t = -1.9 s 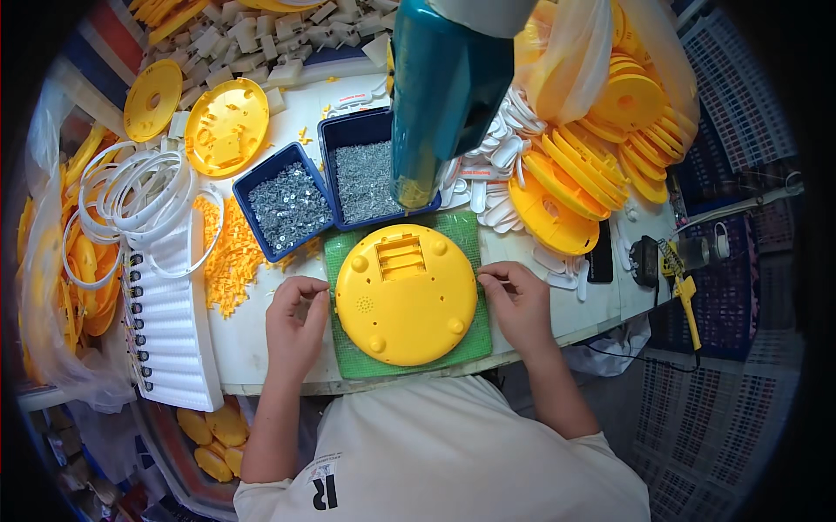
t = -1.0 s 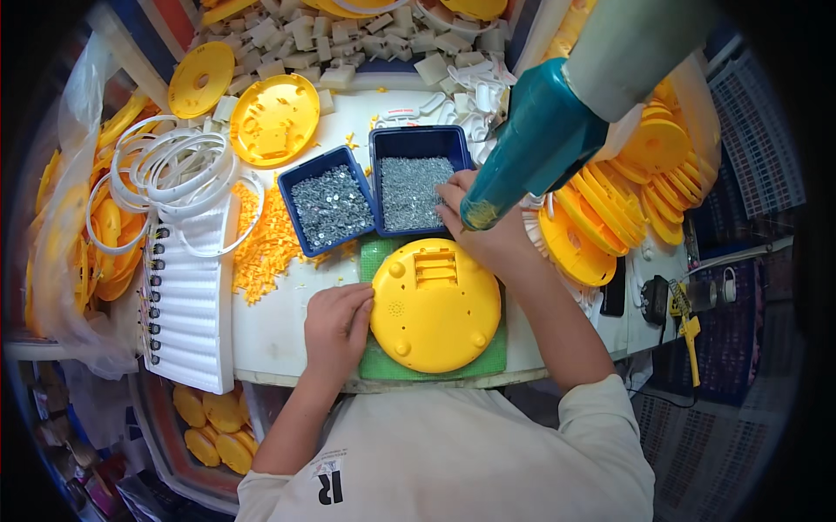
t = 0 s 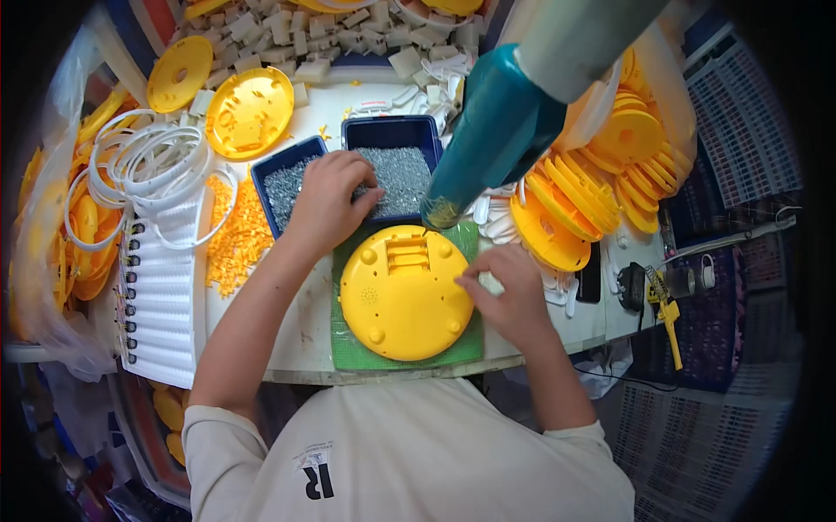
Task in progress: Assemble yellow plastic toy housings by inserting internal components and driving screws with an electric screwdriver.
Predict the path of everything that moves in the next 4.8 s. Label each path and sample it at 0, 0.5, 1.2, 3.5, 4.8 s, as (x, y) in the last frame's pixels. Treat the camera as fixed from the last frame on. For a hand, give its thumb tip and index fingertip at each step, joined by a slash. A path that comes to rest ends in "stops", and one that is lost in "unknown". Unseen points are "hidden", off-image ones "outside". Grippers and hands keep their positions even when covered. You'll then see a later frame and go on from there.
teal electric screwdriver: (496, 130) (496, 130) (496, 130) (419, 320) (419, 226)
left hand: (376, 194)/(366, 186) (353, 254)/(348, 246) (383, 360)/(378, 347) (391, 283)/(371, 236) (383, 291)/(355, 249)
right hand: (463, 281)/(473, 274) (447, 353)/(458, 346) (470, 253)/(489, 207) (411, 320)/(359, 309) (461, 224)/(352, 198)

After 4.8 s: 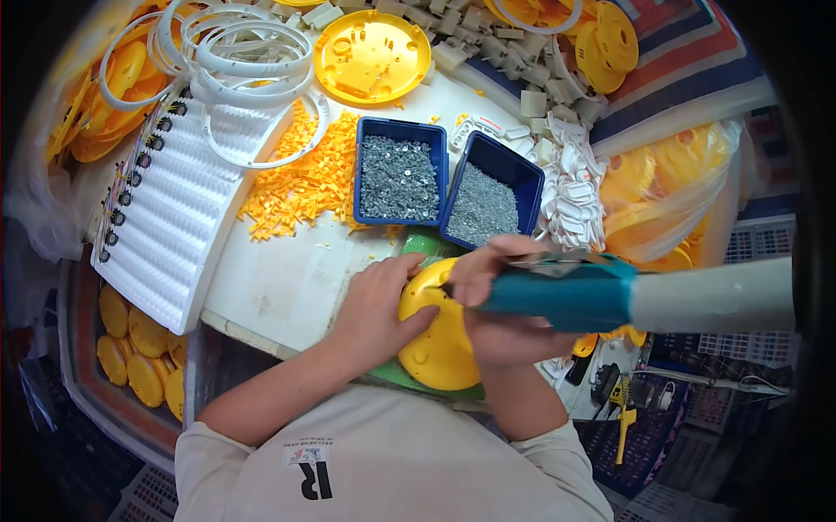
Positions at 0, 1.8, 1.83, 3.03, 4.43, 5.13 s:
teal electric screwdriver: (549, 295) (572, 276) (574, 275) (583, 356) (583, 413) (546, 419)
left hand: (432, 311)/(426, 259) (497, 310)/(509, 258) (498, 309)/(509, 258) (496, 363)/(502, 332) (464, 368)/(487, 338) (450, 378)/(478, 346)
right hand: (586, 315)/(497, 233) (607, 300)/(549, 234) (608, 300)/(549, 232) (600, 384)/(567, 312) (594, 437)/(559, 361) (553, 437)/(519, 377)

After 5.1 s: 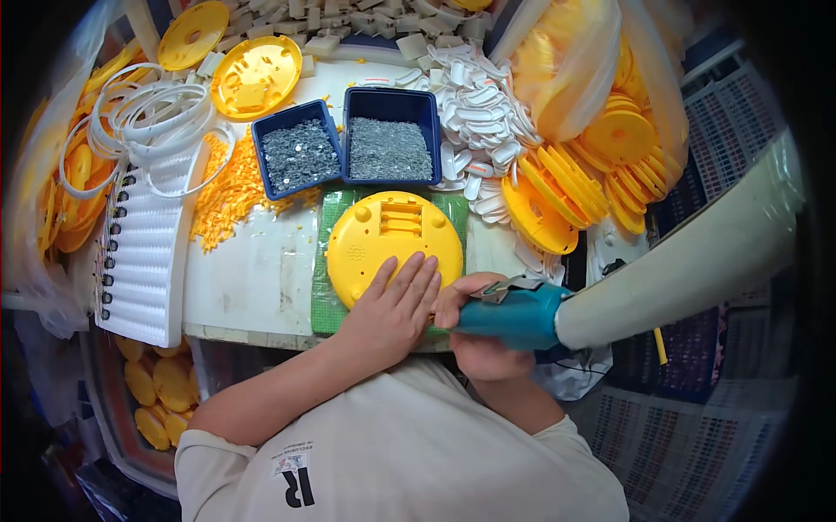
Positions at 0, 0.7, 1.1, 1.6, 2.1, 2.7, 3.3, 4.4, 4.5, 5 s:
round yellow toy housing: (395, 257) (398, 254) (395, 254) (390, 257) (392, 257) (390, 258) (383, 262) (382, 238) (387, 235) (382, 230)
teal electric screwdriver: (512, 317) (424, 321) (430, 305) (423, 244) (412, 249) (428, 209) (360, 181) (528, 106) stops
left hand: (422, 320)/(436, 277) (368, 315)/(390, 276) (369, 316)/(388, 278) (363, 315)/(362, 286) (363, 314)/(366, 287) (364, 314)/(366, 285) (367, 311)/(370, 284) (366, 260)/(354, 209) (370, 263)/(354, 206) (359, 260)/(352, 205)
right hand: (529, 335)/(460, 279) (411, 335)/(357, 294) (437, 315)/(370, 281) (446, 261)/(375, 215) (423, 262)/(365, 216) (470, 246)/(363, 174) (417, 202)/(331, 165) (430, 261)/(430, 205) (423, 261)/(422, 204) (406, 258)/(409, 203)

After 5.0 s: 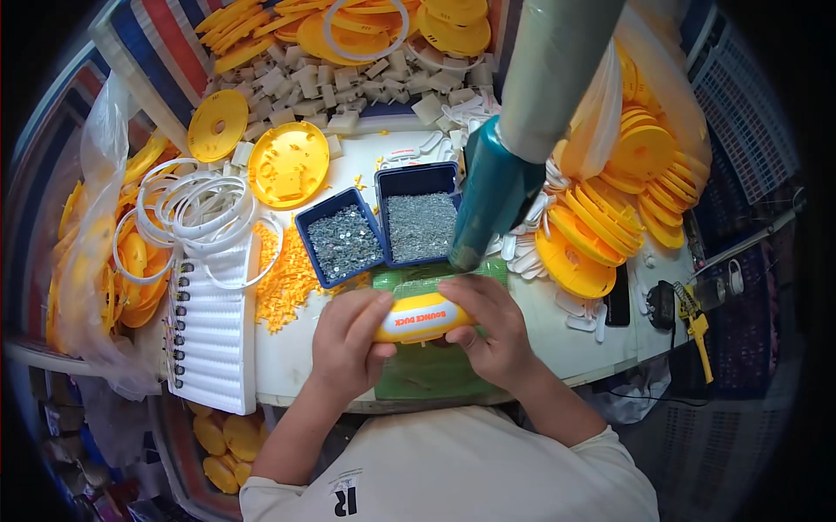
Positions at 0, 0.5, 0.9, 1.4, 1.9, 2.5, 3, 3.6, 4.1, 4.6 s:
round yellow toy housing: (421, 318) (420, 347) (428, 380) (425, 382) (425, 382) (419, 363) (422, 380) (408, 367) (125, 470) (259, 435)
left hand: (405, 345)/(392, 299) (397, 366)/(391, 337) (410, 422)/(423, 423) (411, 423)/(422, 423) (412, 421)/(423, 422) (395, 325)/(393, 300) (392, 324)/(403, 324) (408, 377)/(388, 334) (166, 454)/(156, 416) (259, 447)/(270, 449)
right hand: (443, 342)/(442, 289) (475, 362)/(450, 309) (489, 355)/(454, 337) (442, 367)/(434, 337) (440, 353)/(433, 324) (465, 326)/(449, 291) (449, 318)/(433, 314) (436, 385)/(437, 331) (447, 319)/(429, 288) (390, 370)/(382, 365)

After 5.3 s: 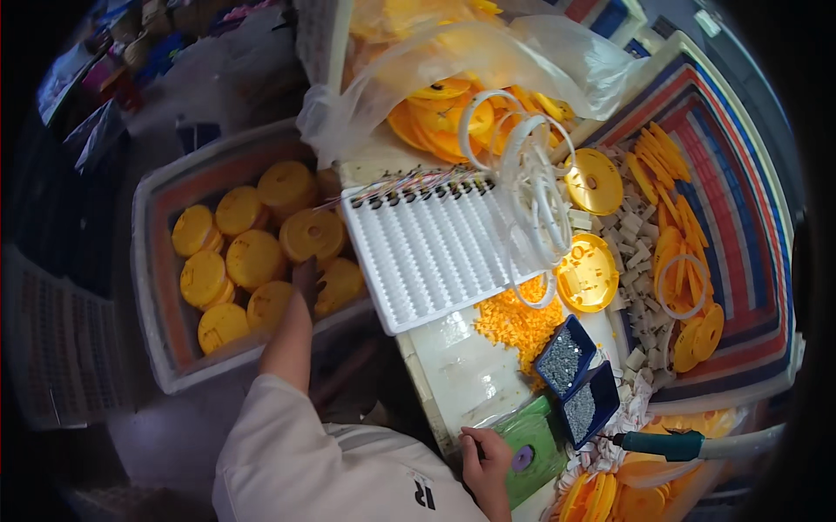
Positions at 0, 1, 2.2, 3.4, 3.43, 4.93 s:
yellow housing base with wired components: hidden hidden (485, 134) (501, 464) (499, 464) (507, 469)
left hand: (313, 254)/(312, 255) (297, 205)/(293, 201) (437, 58)/(432, 85) (462, 433)/(494, 425) (459, 432)/(488, 425) (490, 428)/(494, 424)
right hand: (466, 436)/(465, 432) (470, 438)/(468, 431) (470, 426)/(465, 417) (533, 469)/(540, 454) (531, 468)/(539, 452) (493, 447)/(509, 437)

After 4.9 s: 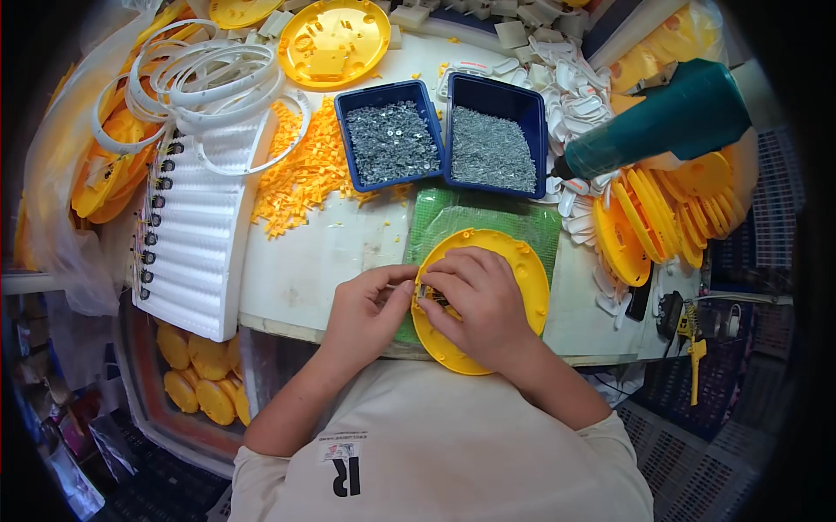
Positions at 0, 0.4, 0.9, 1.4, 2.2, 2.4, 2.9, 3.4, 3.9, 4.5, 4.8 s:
small white plastic label plate: hidden hidden hidden (557, 176) (489, 224) (484, 224) (500, 219) stops
yellow round cover with center hole: hidden hidden hidden hidden hidden hidden hidden (665, 200) (707, 216) (490, 317) (446, 309)
left hand: (409, 286)/(415, 272) (407, 290)/(421, 267) (402, 301)/(433, 290) (397, 296)/(427, 279) (424, 303)/(434, 272) (425, 304)/(436, 272) (425, 302)/(435, 271) (392, 291)/(399, 291) (364, 274)/(370, 276) (390, 282)/(401, 223) (338, 268)/(324, 202)
right hand: (430, 303)/(431, 280) (491, 308)/(494, 274) (481, 317)/(484, 279) (546, 189)/(554, 184) (509, 235)/(508, 224) (501, 232)/(499, 223) (526, 239)/(529, 224) (674, 215)/(678, 213) (737, 246)/(727, 235) (572, 400)/(594, 337) (523, 293)/(502, 262)

